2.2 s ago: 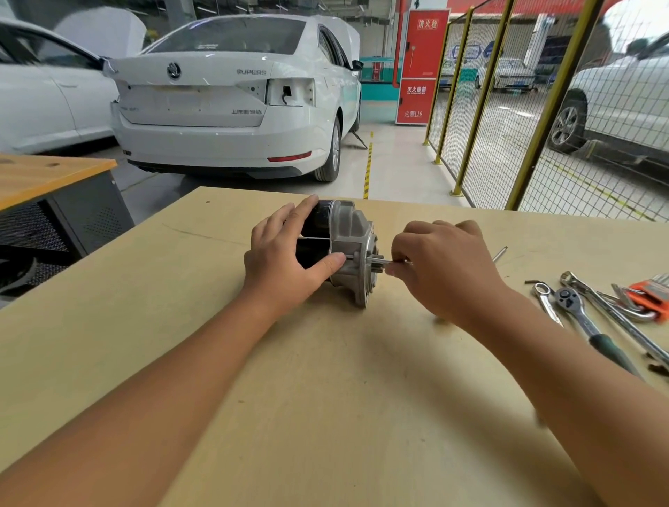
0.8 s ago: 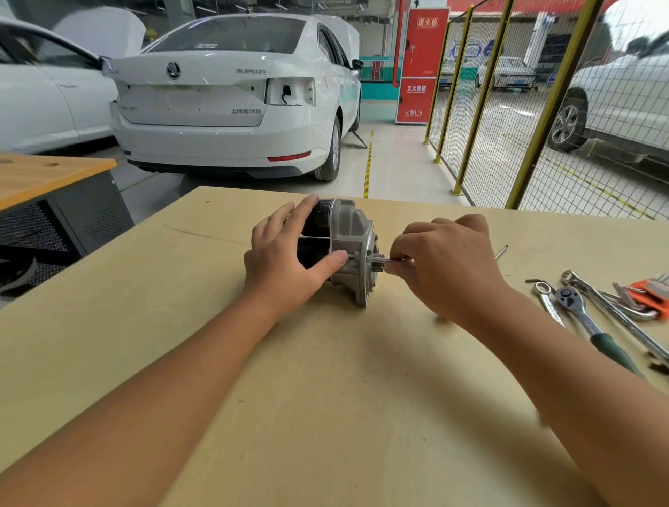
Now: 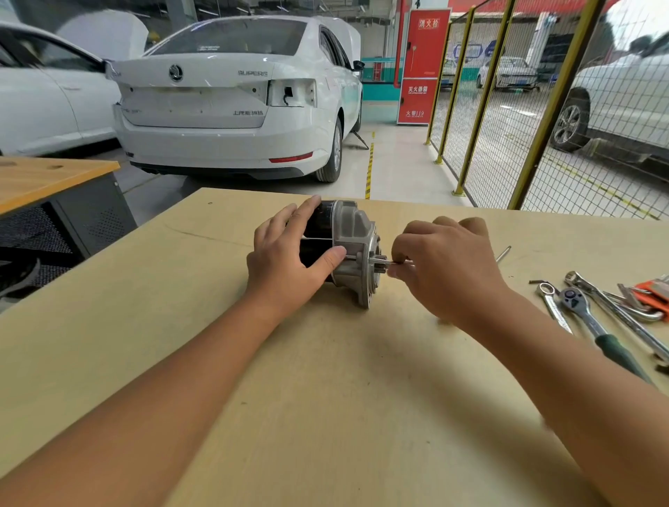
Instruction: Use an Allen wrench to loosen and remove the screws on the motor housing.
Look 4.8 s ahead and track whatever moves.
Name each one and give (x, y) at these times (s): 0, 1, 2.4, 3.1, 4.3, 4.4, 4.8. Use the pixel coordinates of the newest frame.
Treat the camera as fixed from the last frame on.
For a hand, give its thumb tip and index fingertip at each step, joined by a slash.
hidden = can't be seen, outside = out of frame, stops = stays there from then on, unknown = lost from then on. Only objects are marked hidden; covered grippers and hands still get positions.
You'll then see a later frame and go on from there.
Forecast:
right hand: (387, 266)/(398, 263) (388, 254)/(396, 261) (387, 251)/(393, 261) (387, 252)/(394, 257) (388, 259)/(400, 255) stops

